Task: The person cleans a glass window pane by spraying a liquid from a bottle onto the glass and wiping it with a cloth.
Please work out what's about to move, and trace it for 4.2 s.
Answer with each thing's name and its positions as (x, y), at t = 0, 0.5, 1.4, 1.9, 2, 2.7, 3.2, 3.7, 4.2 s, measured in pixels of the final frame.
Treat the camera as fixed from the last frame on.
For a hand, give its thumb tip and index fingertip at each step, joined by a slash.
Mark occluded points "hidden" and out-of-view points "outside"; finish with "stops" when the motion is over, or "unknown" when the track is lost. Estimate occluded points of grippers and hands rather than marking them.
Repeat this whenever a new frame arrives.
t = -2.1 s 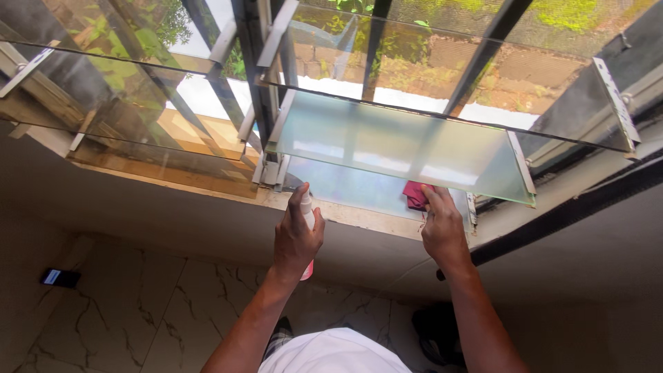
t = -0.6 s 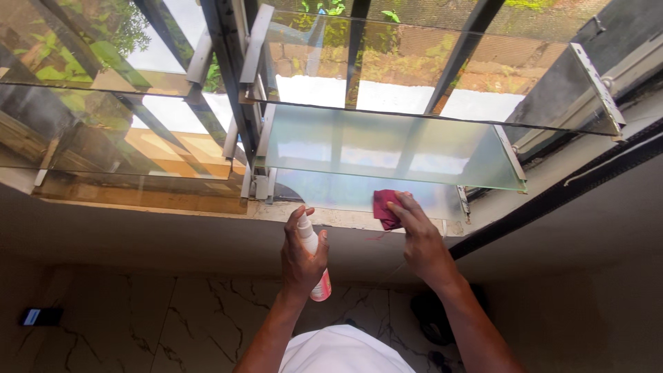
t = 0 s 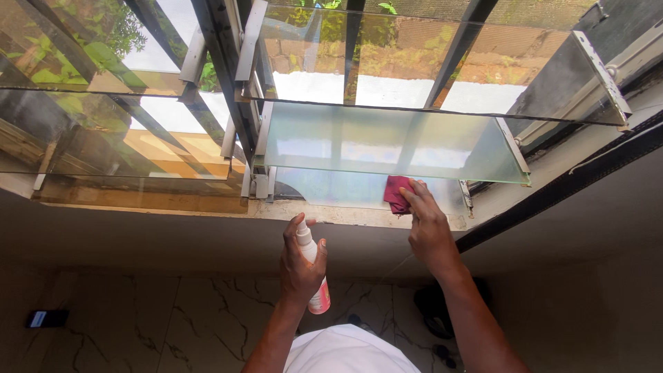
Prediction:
white and pink spray bottle: (313, 266) (314, 260) (310, 265) (308, 257) (308, 259) (332, 259) (321, 271) (315, 269) (315, 267)
maroon cloth: (399, 194) (347, 187) (339, 184) (334, 199) (350, 200) (419, 192) (358, 188) (387, 185) (355, 186)
left hand: (323, 242)/(301, 215) (326, 239)/(304, 210) (320, 245)/(300, 220) (318, 245)/(284, 219) (318, 243)/(280, 215) (340, 243)/(318, 215) (329, 252)/(308, 225) (330, 252)/(315, 229) (329, 252)/(325, 231)
right hand: (415, 208)/(403, 186) (353, 203)/(349, 181) (353, 193)/(343, 175) (357, 215)/(333, 195) (374, 216)/(350, 195) (435, 199)/(427, 183) (381, 200)/(366, 181) (403, 195)/(392, 178) (359, 193)/(361, 174)

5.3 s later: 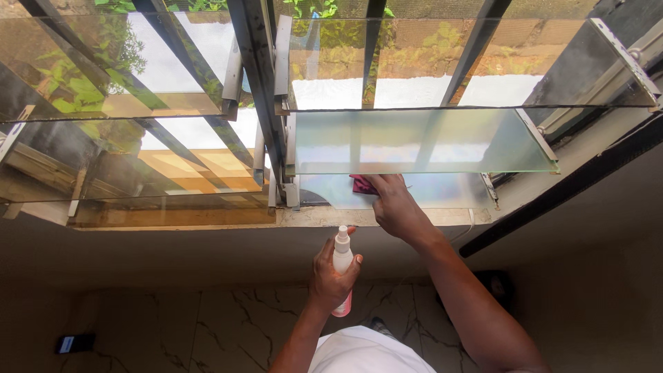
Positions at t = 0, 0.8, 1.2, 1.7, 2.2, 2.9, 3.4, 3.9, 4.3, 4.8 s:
white and pink spray bottle: (343, 269) (328, 267) (328, 268) (340, 272) (348, 271) (354, 266) (352, 265) stops
maroon cloth: (364, 184) (341, 192) (352, 202) (340, 196) (370, 193) (383, 190) (347, 194) (352, 196) (333, 197) (365, 184)
left hand: (358, 257)/(352, 228) (344, 259)/(342, 226) (344, 259)/(341, 229) (353, 266)/(353, 245) (362, 265)/(359, 243) (369, 259)/(363, 239) (366, 260)/(363, 243) (358, 263)/(358, 247) stops
right hand: (383, 201)/(360, 174) (359, 203)/(345, 183) (377, 215)/(350, 197) (361, 207)/(342, 190) (394, 200)/(372, 184) (409, 199)/(384, 181) (367, 203)/(347, 191) (373, 207)/(351, 192) (357, 207)/(331, 190) (378, 179)/(366, 176)

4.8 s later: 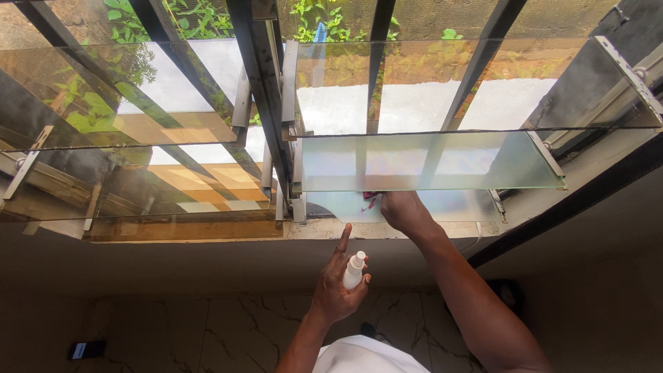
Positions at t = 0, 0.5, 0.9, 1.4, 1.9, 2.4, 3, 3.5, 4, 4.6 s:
maroon cloth: (370, 196) (345, 199) (364, 194) (329, 202) (343, 194) (344, 198) (328, 199) (328, 196) (341, 198) (332, 197)
left hand: (365, 278)/(362, 260) (365, 276)/(359, 260) (365, 276)/(361, 259) (362, 275)/(360, 256) (365, 275)/(361, 253) (365, 275)/(360, 245) (364, 274)/(355, 239) (364, 274)/(361, 247) stops
right hand: (383, 191)/(370, 187) (363, 205)/(348, 191) (381, 192)/(365, 187) (351, 215)/(330, 194) (361, 197)/(355, 190) (362, 204)/(340, 191) (352, 209)/(329, 194) (348, 199)/(335, 188) (358, 200)/(339, 188) (350, 197)/(335, 187)

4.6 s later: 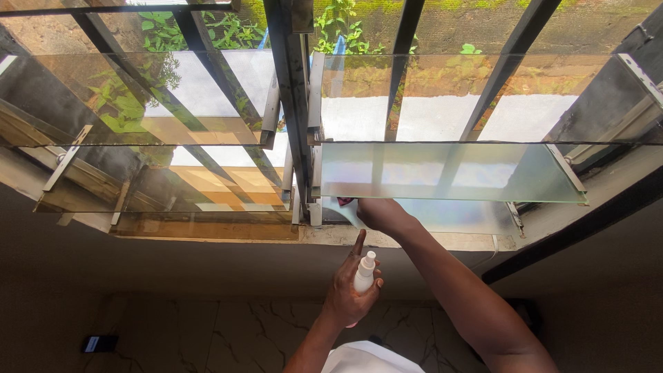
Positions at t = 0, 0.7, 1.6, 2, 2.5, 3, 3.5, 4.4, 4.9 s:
maroon cloth: (345, 201) (333, 197) (331, 200) hidden hidden hidden hidden (362, 211) (336, 214)
left hand: (378, 281)/(375, 255) (378, 280)/(373, 249) (379, 281)/(366, 239) (379, 281)/(372, 250) (380, 280)/(367, 237) (381, 283)/(377, 263) (379, 282)/(367, 243) (377, 277)/(369, 248) (377, 287)/(372, 268)
right hand: (363, 202)/(349, 192) (355, 190)/(338, 191) (353, 197)/(332, 192) (355, 183)/(349, 178) (343, 175)/(341, 164) (355, 178)/(358, 168) (391, 178)/(386, 167) (385, 224)/(362, 201) (360, 234)/(333, 209)

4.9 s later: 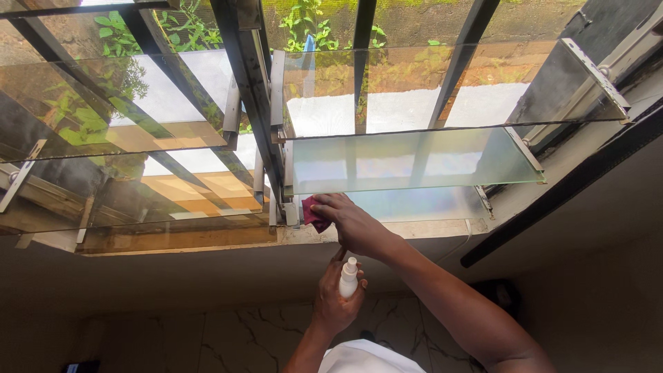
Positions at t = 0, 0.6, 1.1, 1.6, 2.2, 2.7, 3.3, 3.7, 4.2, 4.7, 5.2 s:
white and pink spray bottle: (348, 283) (345, 274) (358, 272) (371, 272) stops
maroon cloth: (316, 212) (356, 221) (389, 214) (420, 214) (452, 209) (447, 198) hidden hidden hidden hidden hidden
left hand: (362, 281)/(356, 262) (360, 270)/(355, 256) (373, 271)/(368, 256) (386, 271)/(383, 257) (385, 269)/(381, 257) (385, 270)/(381, 257) (386, 269)/(381, 255) (386, 271)/(381, 254) (386, 268)/(378, 252) stops
right hand: (342, 229)/(313, 207) (383, 231)/(353, 213) (417, 227)/(387, 206) (446, 234)/(421, 204) (472, 224)/(459, 199) (465, 203)/(448, 180) (447, 185)/(439, 177) (446, 178)/(439, 174) (439, 172)/(435, 170) (443, 181)/(436, 177) (447, 192)/(441, 177)

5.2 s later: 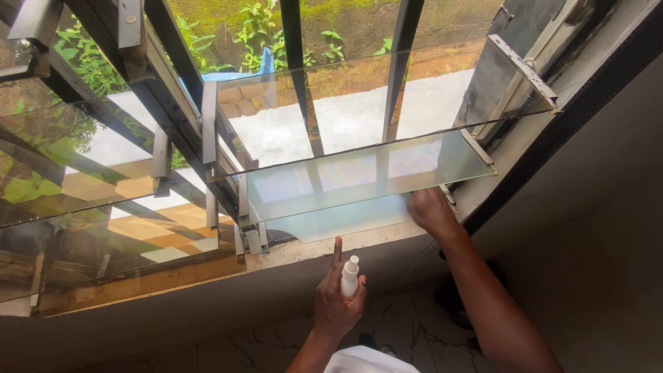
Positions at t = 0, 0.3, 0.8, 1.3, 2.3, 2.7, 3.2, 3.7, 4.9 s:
white and pink spray bottle: (349, 281) (347, 282) (345, 284) (338, 286) (331, 287) (328, 289) (318, 294) (330, 293) (353, 287)
maroon cloth: hidden (410, 201) (397, 209) (369, 218) (342, 228) (327, 232) (310, 238) (336, 234) (440, 214)
left hand: (361, 278)/(350, 263) (360, 279)/(349, 263) (359, 280)/(350, 267) (352, 280)/(342, 266) (345, 281)/(335, 267) (341, 282)/(330, 269) (332, 287)/(322, 275) (344, 288)/(334, 274) (367, 282)/(357, 269)
right hand: (415, 192)/(407, 178) (431, 214)/(417, 189) (416, 226)/(402, 198) (392, 235)/(372, 209) (365, 240)/(343, 218) (348, 243)/(325, 224) (326, 255)/(307, 232) (362, 245)/(332, 227) (462, 231)/(445, 204)

